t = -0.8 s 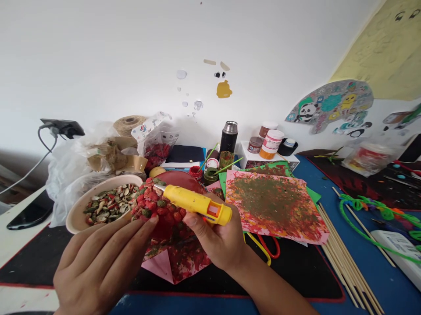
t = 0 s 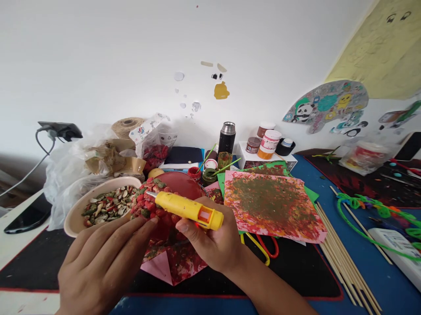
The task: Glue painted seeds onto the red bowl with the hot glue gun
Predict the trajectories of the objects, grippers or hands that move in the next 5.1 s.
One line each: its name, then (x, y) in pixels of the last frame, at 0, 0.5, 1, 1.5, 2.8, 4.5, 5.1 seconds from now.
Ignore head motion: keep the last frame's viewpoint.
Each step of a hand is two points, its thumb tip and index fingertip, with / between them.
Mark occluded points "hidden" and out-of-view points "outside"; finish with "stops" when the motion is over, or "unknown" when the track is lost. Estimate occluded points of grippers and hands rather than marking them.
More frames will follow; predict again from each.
yellow hot glue gun: (187, 209) (185, 213) (183, 214) (183, 214) (204, 192) (204, 200) (196, 212)
red bowl decorated with seeds: (170, 208) (170, 208) (170, 208) (170, 207) (174, 197) (168, 212) (163, 206)
left hand: (136, 235)/(156, 221) (143, 232)/(159, 218) (142, 235)/(160, 221) (142, 227)/(140, 200) (159, 183)/(154, 168) (141, 207)/(141, 182) (145, 203)/(144, 181)
right hand: (175, 221)/(178, 225) (171, 226)/(176, 227) (166, 229)/(176, 228) (168, 229)/(175, 227) (192, 200)/(190, 203) (193, 214)/(192, 216) (181, 227)/(187, 226)

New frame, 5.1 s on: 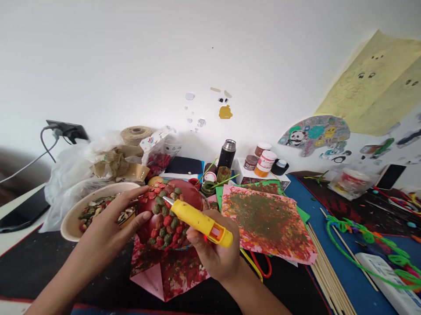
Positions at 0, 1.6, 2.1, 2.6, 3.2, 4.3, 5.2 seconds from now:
yellow hot glue gun: (199, 221) (192, 225) (199, 214) (199, 210) (210, 211) (221, 195) (214, 197)
red bowl decorated with seeds: (168, 214) (156, 229) (156, 229) (156, 229) (172, 211) (177, 210) (176, 205)
right hand: (187, 234)/(189, 236) (181, 236)/(187, 228) (186, 221)/(190, 222) (188, 218)/(191, 220) (197, 219)/(196, 224) (212, 199)/(206, 209) (212, 198)/(197, 215)

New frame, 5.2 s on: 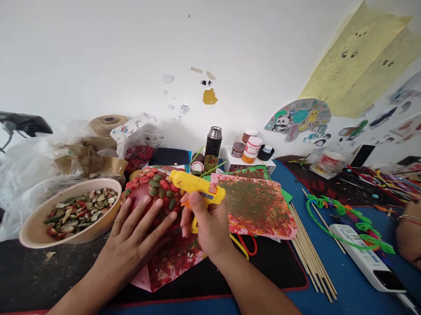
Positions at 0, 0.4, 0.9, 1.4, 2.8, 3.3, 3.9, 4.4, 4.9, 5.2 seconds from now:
yellow hot glue gun: (195, 186) (190, 192) (189, 191) (191, 193) (182, 214) (179, 216) (185, 209) (188, 206) (184, 209) (187, 202)
red bowl decorated with seeds: (155, 199) (154, 197) (156, 200) (158, 203) (165, 203) stops
green painted seed: hidden hidden hidden hidden hidden hidden (128, 181) (135, 174) (133, 179) (137, 183)
left hand: (168, 235)/(176, 218) (165, 228)/(171, 208) (167, 241)/(176, 219) (144, 247)/(156, 232) (108, 195)/(98, 198) (98, 189)/(91, 195) (125, 182)/(128, 175) (131, 171)/(128, 169) (134, 181)/(129, 176) (139, 185)/(131, 178)
right hand: (190, 188)/(179, 206) (191, 195)/(169, 218) (189, 195)/(170, 214) (188, 195)/(174, 210) (167, 224)/(175, 238) (161, 229)/(170, 233) (168, 219)/(171, 227) (176, 217)/(178, 227) (173, 219)/(174, 227) (175, 212)/(173, 212)

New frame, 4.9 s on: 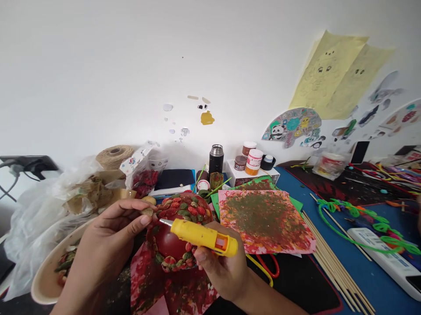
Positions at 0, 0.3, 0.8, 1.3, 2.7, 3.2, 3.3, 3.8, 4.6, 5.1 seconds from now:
yellow hot glue gun: (203, 237) (205, 229) (203, 227) (199, 230) stops
green painted seed: (148, 212) (152, 214) (157, 215) (155, 218) (156, 220) (156, 219) (156, 219) (154, 221) stops
left hand: (151, 215)/(143, 208) (155, 217)/(145, 210) (161, 216)/(148, 210) (160, 219)/(146, 212) (163, 222)/(148, 214) (162, 223)/(146, 213) (162, 223)/(146, 213) (160, 224)/(144, 215) (154, 221)/(140, 217) (158, 223)/(139, 217)
right hand: (196, 252)/(195, 258) (196, 244)/(191, 241) (195, 239)/(194, 244) (192, 243)/(190, 246) (190, 244)/(187, 244) (188, 243)/(185, 240) (188, 242)/(185, 239) (190, 241)/(187, 240) stops

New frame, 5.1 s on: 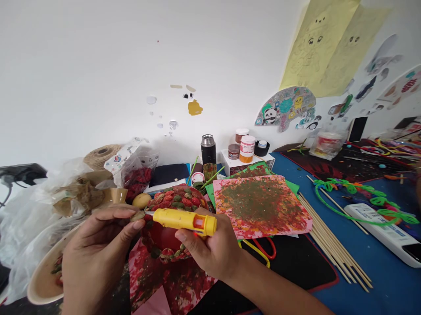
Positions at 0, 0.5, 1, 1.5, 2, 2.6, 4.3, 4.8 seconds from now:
yellow hot glue gun: (184, 220) (183, 222) (184, 221) (184, 220) (185, 220) (183, 222) (214, 189) (220, 184)
right hand: (173, 232)/(178, 234) (172, 235)/(183, 240) (172, 234)/(181, 238) (173, 233)/(178, 235) (173, 231)/(176, 232) (170, 235)/(181, 240) (212, 189)/(204, 208) (222, 182)/(207, 202)

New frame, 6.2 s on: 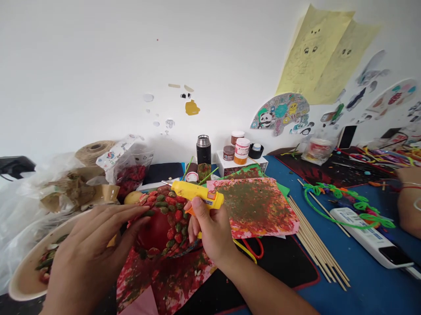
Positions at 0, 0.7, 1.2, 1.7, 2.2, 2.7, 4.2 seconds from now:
yellow hot glue gun: (196, 194) (192, 197) (188, 200) (183, 204) (181, 205) (183, 206) (180, 210)
green painted seed: (149, 213) (151, 210) (149, 210) (146, 209) (143, 210) stops
left hand: (141, 222)/(147, 211) (143, 219)/(150, 210) (144, 218)/(147, 210) (141, 218)/(144, 209) (138, 217)/(139, 208) (124, 224)/(130, 220) unknown
right hand: (194, 194)/(184, 212) (189, 199)/(183, 220) (182, 204)/(179, 221) (176, 208)/(175, 223) (174, 211)/(178, 229) (175, 211)/(174, 227) (170, 219)/(166, 224)

